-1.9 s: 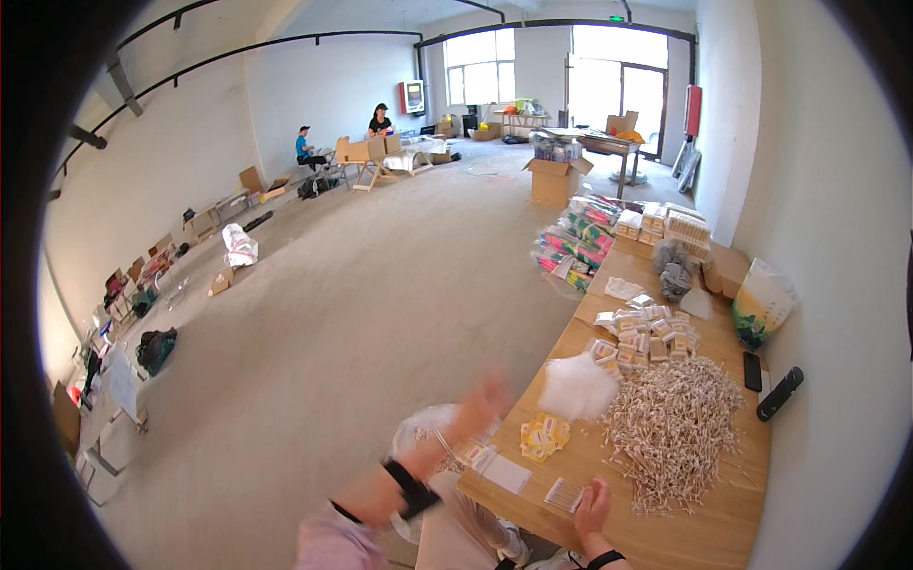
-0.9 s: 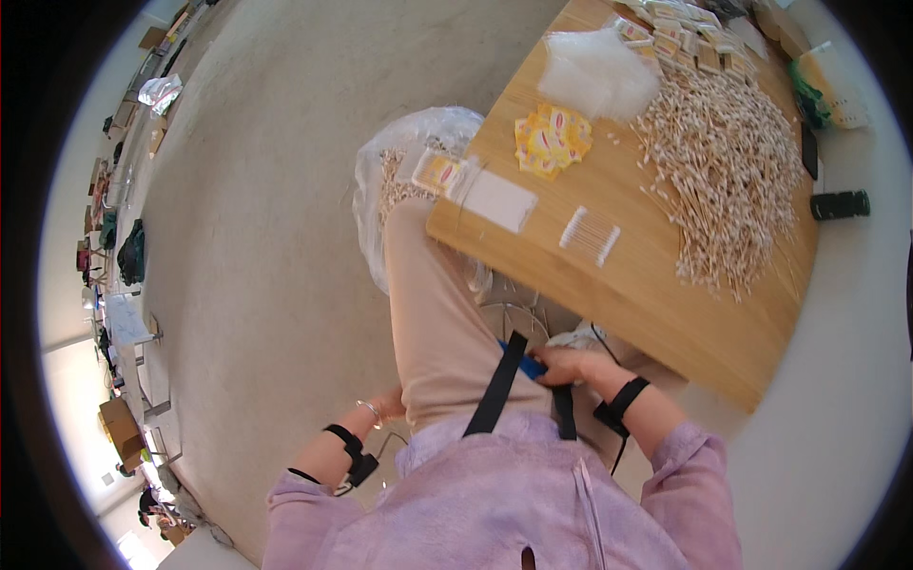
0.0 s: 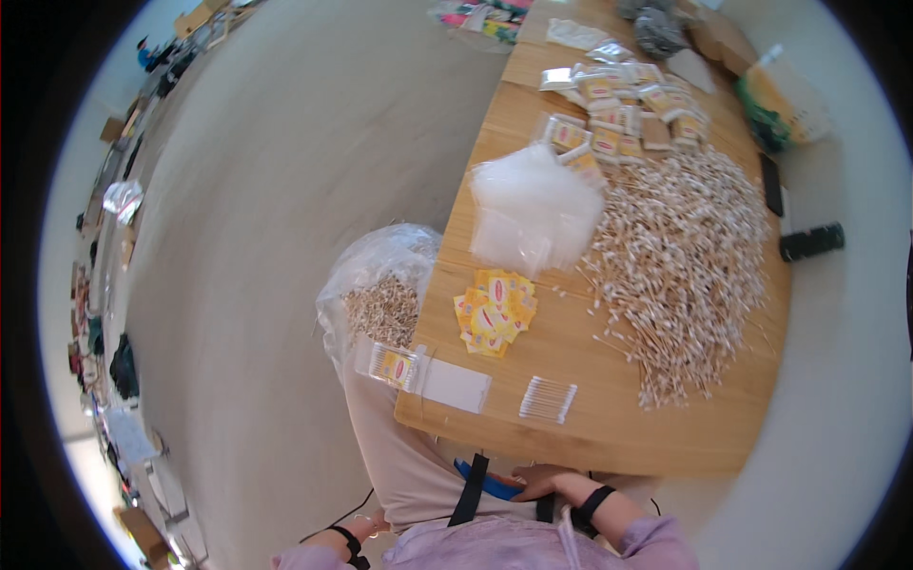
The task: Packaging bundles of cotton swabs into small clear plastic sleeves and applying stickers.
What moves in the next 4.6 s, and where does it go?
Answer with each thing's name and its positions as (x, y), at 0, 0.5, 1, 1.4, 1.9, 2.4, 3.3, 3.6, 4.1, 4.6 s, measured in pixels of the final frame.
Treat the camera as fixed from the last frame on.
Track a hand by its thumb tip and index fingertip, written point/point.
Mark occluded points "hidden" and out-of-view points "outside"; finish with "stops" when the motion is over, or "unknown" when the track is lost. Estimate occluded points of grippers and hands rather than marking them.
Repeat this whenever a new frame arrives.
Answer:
large clear plastic bag of cotton swabs: (378, 302) (378, 302) (378, 302) (378, 302) (378, 302) (378, 302) (378, 302) (378, 302) (378, 302) (401, 312)
blue stool: (488, 480) (511, 481) hidden hidden hidden (510, 501) (510, 501) (510, 501) hidden hidden
left hand: (407, 517)/(403, 506) (401, 449)/(415, 446) (413, 438)/(421, 434) (419, 431)/(419, 424) (412, 412)/(410, 400) (358, 414)/(357, 404) (379, 423)/(380, 416) (402, 404)/(403, 398) (459, 342)/(434, 322) (482, 310)/(478, 292)
right hand: (521, 500)/(520, 479) (603, 490)/(598, 475) (635, 469)/(643, 460) (655, 461)/(660, 457) (622, 461)/(627, 447) (611, 366)/(616, 351) (627, 376)/(633, 356) (630, 391)/(635, 368) (630, 429)/(642, 402) (631, 435)/(645, 410)

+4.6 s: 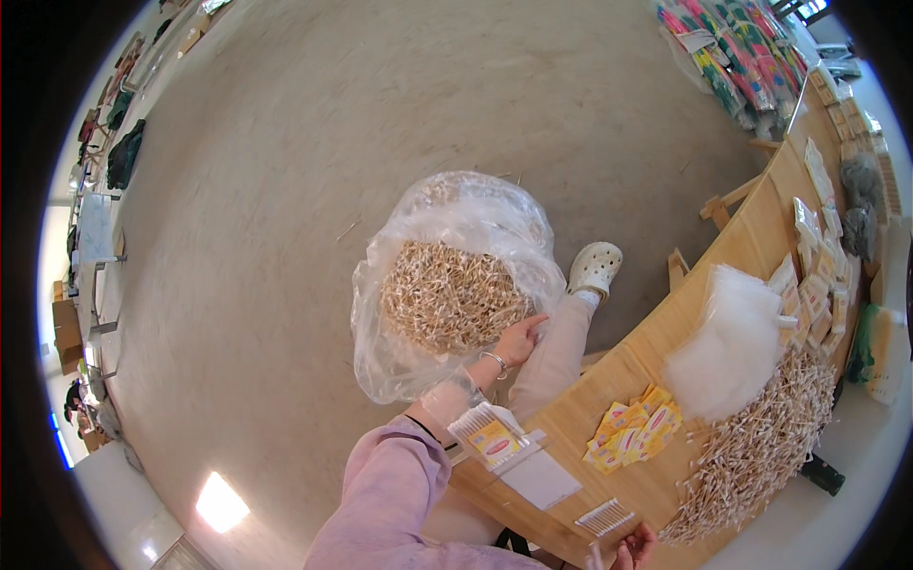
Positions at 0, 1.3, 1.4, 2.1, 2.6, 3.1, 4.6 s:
large clear plastic bag of cotton swabs: (452, 292) (452, 282) (451, 284) (437, 287) (463, 302) (467, 303) (450, 286)
left hand: (535, 332)/(541, 309) (526, 351)/(516, 315) (528, 369)/(527, 342) (377, 365)/(358, 370) (449, 420)/(436, 415) (562, 314)/(567, 302) (403, 260)/(406, 249)
right hand: (620, 545)/(638, 525) (620, 547)/(637, 526) (620, 546)/(637, 525) (621, 543)/(638, 523) (612, 540)/(632, 518) (618, 544)/(635, 524) (610, 523)/(631, 506)

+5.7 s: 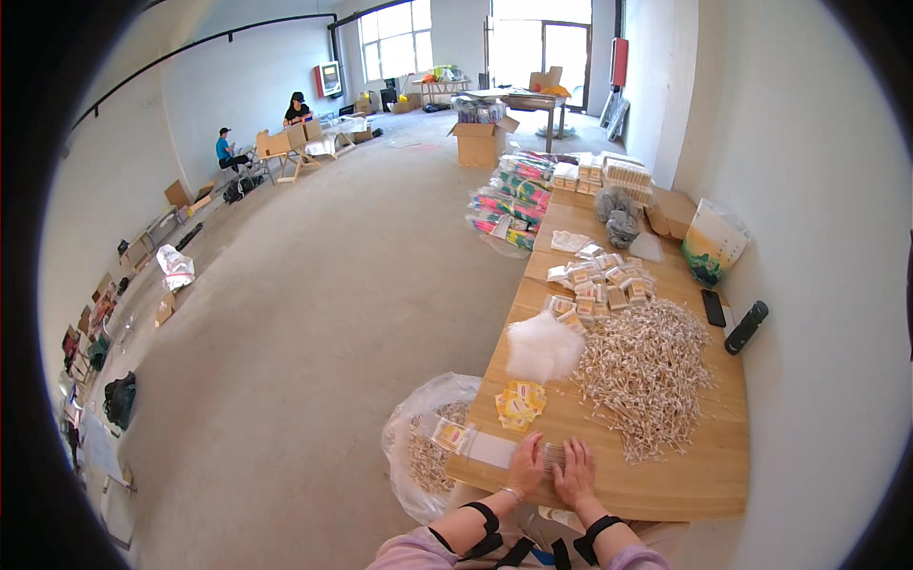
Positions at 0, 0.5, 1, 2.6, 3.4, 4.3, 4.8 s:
right hand: (553, 468)/(567, 443) (549, 468)/(565, 443) (542, 476)/(562, 446) (541, 478)/(564, 448) (543, 477)/(565, 447) (574, 456)/(576, 442) (568, 454)/(566, 447)

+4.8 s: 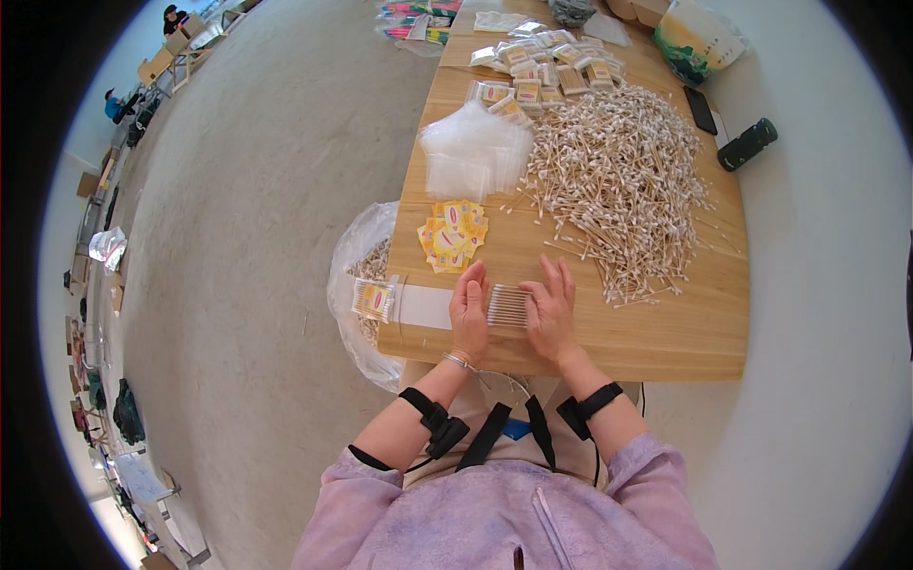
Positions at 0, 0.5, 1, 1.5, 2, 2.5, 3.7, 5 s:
right hand: (531, 296)/(527, 285) (530, 295)/(525, 284) (532, 296)/(524, 284) (526, 301)/(526, 281) (565, 264)/(572, 246) (523, 291)/(523, 285) (531, 292)/(528, 273) (494, 348)/(514, 292)

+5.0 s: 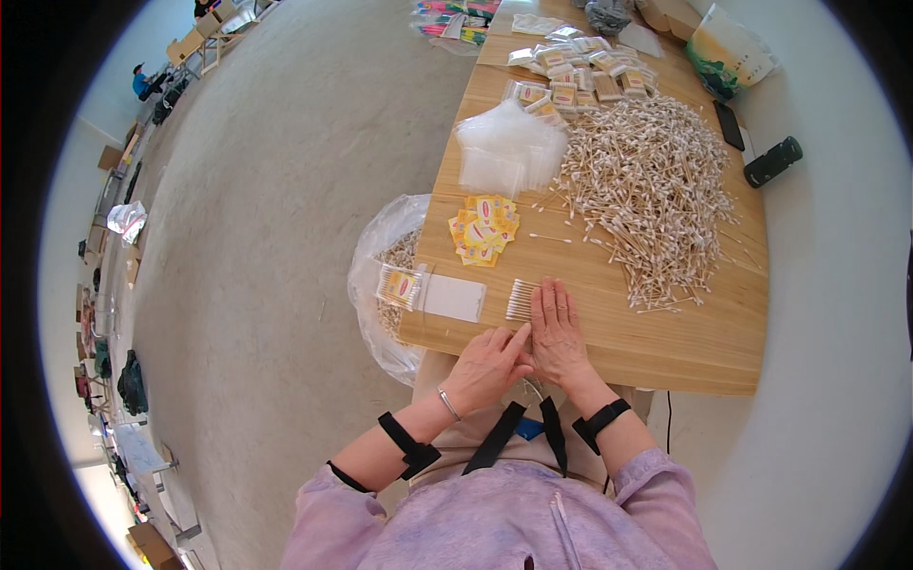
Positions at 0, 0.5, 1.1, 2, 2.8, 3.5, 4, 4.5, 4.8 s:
left hand: (527, 369)/(527, 327) (530, 367)/(524, 317) (512, 356)/(512, 317) (422, 309)/(416, 272) (424, 287)/(410, 255) (527, 366)/(528, 323) (535, 366)/(528, 316) (539, 363)/(526, 310) (540, 360)/(527, 309)

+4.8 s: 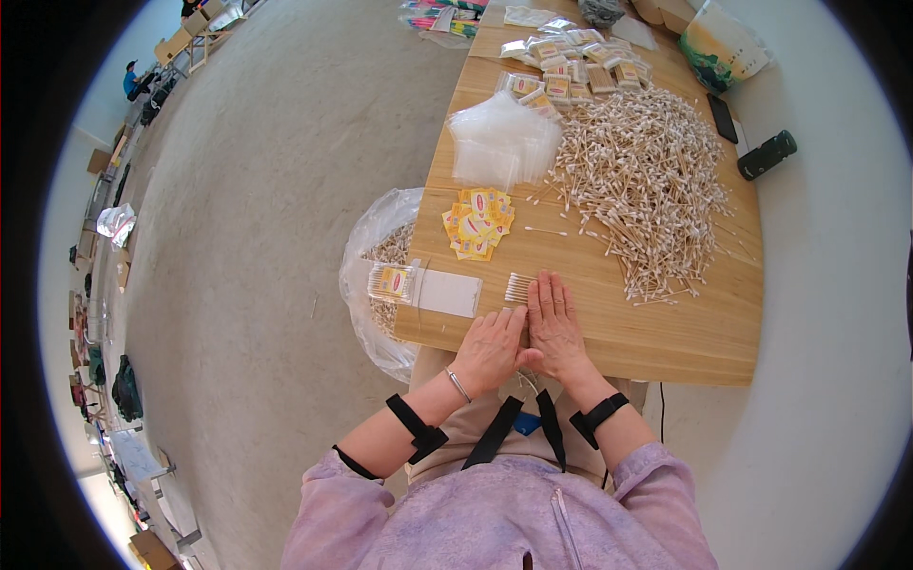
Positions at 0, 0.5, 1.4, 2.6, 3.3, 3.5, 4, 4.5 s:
row of cotton swabs: (524, 294) (523, 293) (526, 294) (523, 301) (519, 302) (515, 303) (503, 298) (466, 300)
left hand: (538, 354)/(524, 303) (536, 348)/(523, 295) (535, 330)/(524, 283) (516, 311)/(516, 278) (508, 283)/(508, 267) (500, 282)/(499, 258) (482, 274)/(493, 255) (439, 273)/(453, 253)

